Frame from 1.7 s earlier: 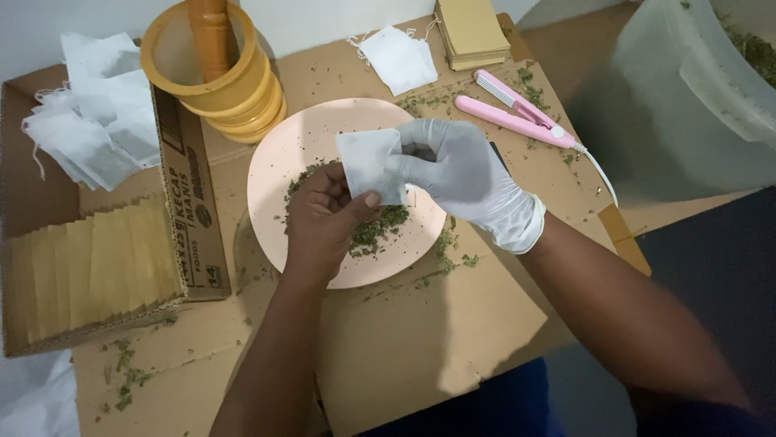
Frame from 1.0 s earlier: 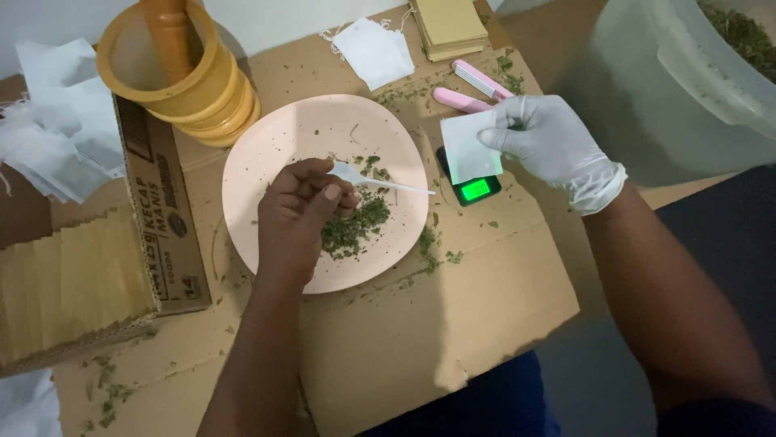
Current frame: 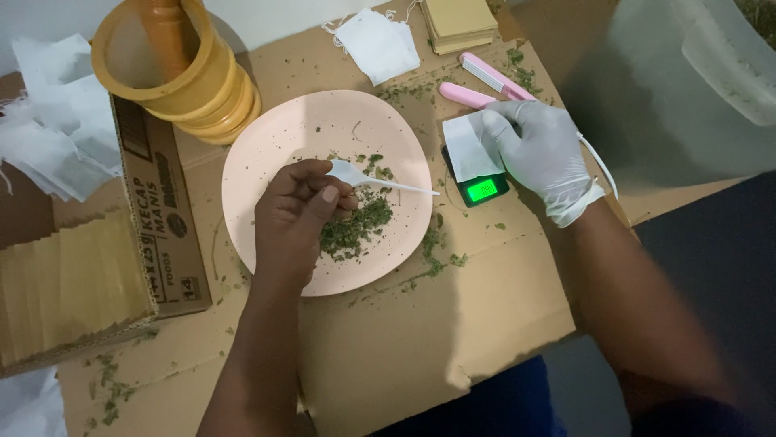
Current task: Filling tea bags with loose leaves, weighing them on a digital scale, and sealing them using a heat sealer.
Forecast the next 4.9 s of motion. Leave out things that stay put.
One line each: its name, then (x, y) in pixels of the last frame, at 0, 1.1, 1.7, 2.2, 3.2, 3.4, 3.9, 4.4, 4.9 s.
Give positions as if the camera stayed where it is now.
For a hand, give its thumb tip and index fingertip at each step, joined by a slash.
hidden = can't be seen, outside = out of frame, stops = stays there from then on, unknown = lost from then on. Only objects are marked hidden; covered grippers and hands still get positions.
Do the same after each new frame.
right hand: (483, 113)/(483, 109) (567, 89)/(558, 71) (568, 89)/(557, 72) (567, 89)/(557, 73) (567, 89)/(556, 73) (566, 89)/(555, 73) (568, 88)/(556, 73) (519, 102)/(509, 85) (465, 108)/(448, 105)

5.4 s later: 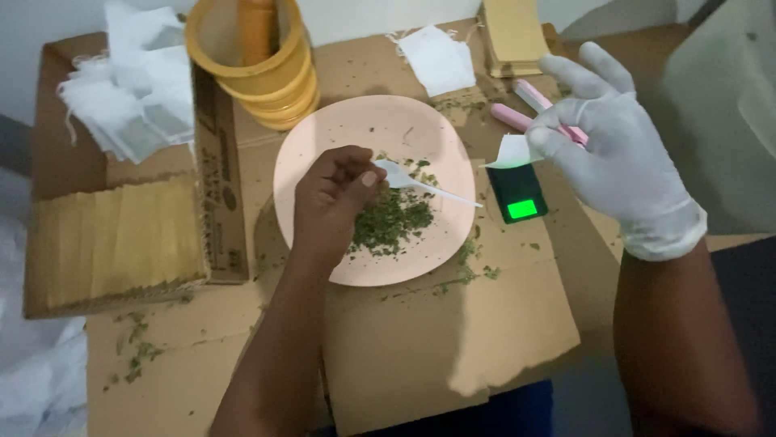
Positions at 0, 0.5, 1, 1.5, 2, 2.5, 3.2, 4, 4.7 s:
white filled tea bag: (515, 152) (356, 169) (340, 166) (337, 158) (339, 161) (341, 162) (338, 162) (339, 163) (345, 164)
left hand: (371, 174)/(370, 156) (362, 174)/(355, 155) (322, 151)/(330, 153) (324, 151)/(321, 158) (330, 153)/(328, 153) (333, 155)/(327, 157) (322, 152)/(321, 155) (321, 153)/(323, 155) (329, 157)/(329, 159)
right hand: (532, 126)/(544, 158) (367, 138)/(366, 146) (396, 140)/(390, 126) (521, 144)/(519, 169) (529, 176)/(513, 180) (528, 173)/(515, 181) (584, 171)/(547, 187) (573, 170)/(547, 168) (613, 170)/(561, 174)

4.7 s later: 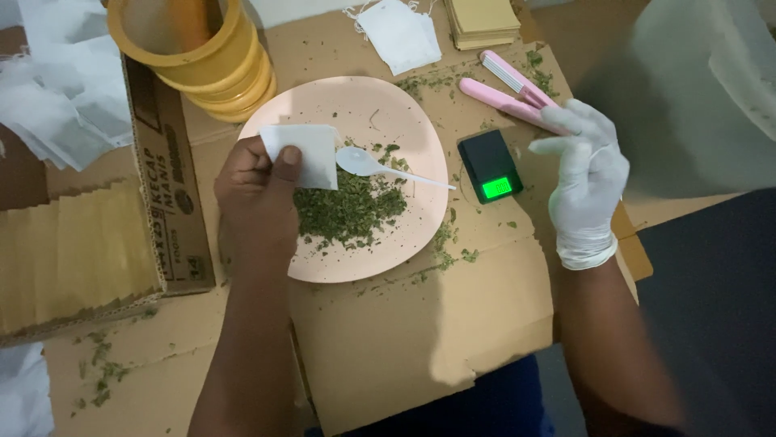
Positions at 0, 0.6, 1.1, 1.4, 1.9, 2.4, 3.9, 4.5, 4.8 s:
white filled tea bag: (303, 155) (337, 167) (351, 173) (373, 177) (484, 147) stops
left hand: (284, 150)/(285, 151) (319, 156)/(326, 159) (335, 161)/(340, 162) (360, 171)/(361, 162) (363, 180)/(360, 159) (362, 176)/(359, 159) stops
right hand: (582, 141)/(531, 150) (380, 150)/(370, 133) (363, 167)/(369, 139) (381, 159)/(383, 139) (490, 119)/(495, 129) (495, 124)/(501, 137) (580, 81)/(575, 62) stops

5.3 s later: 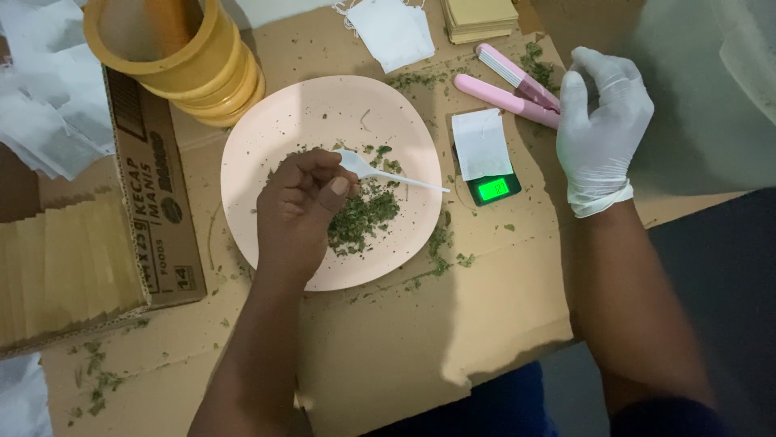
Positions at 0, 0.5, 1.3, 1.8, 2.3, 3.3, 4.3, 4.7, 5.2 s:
white filled tea bag: (481, 144) (481, 144) (482, 148) (395, 149) (262, 169) (256, 172) (257, 176) (257, 176) (249, 181)
white plastic spoon: (382, 174) (382, 174) (382, 174) (382, 174) (382, 174) (417, 158) (431, 183) (405, 183) (394, 194)
left hand: (342, 181)/(338, 162) (344, 182)/(339, 164) (334, 177)/(330, 157) (300, 177)/(291, 143) (255, 158)/(243, 154) (229, 158)/(233, 147) (232, 162)/(240, 150) (230, 161)/(240, 148) (217, 157)/(232, 146)
right hand: (579, 75)/(576, 54) (574, 75)/(570, 55) (497, 98)/(484, 115) (438, 91)/(424, 110) (312, 126)/(299, 104) (425, 158)/(446, 175) (462, 178)/(465, 204) (471, 183)/(448, 209) (396, 203)/(413, 202)

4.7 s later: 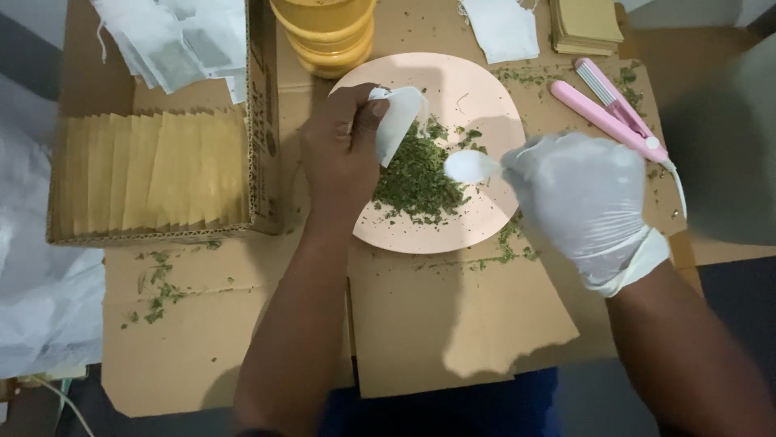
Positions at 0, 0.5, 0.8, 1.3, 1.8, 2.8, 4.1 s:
white plastic spoon: (492, 169) (478, 177) (509, 160) (483, 142) (450, 149) (468, 159) (469, 160)
left hand: (375, 103)/(380, 94) (374, 94)/(382, 89) (375, 95)/(382, 85) (368, 92)/(377, 85) (359, 82)/(375, 91) (373, 94)/(374, 79) (376, 104)/(376, 93)
right hand: (571, 178)/(547, 197) (492, 183)/(508, 186) (526, 164)/(543, 170) (503, 144)/(513, 147) (464, 159)/(469, 152) (498, 154)/(503, 165) (477, 161)/(480, 157)

